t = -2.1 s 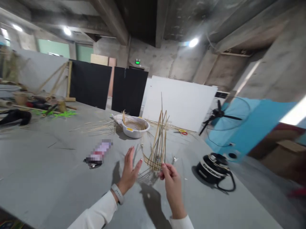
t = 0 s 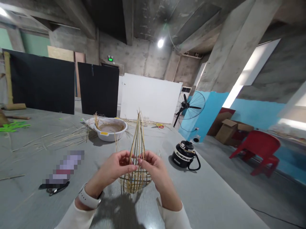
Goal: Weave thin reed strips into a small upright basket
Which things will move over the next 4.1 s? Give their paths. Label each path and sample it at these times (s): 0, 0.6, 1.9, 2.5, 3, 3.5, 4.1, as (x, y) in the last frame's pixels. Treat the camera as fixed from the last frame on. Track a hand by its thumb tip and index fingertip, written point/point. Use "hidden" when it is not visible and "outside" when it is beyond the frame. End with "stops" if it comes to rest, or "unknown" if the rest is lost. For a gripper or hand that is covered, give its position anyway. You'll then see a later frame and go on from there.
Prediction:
left hand: (137, 166)/(135, 160) (138, 162)/(135, 163) (136, 162)/(137, 163) (140, 161)/(138, 162) (140, 157)/(137, 156) (138, 155)/(135, 158) (139, 158)/(138, 162)
right hand: (138, 158)/(140, 159) (140, 156)/(141, 161) (139, 158)/(135, 157) (140, 158)/(134, 154) (140, 158)/(136, 155) stops

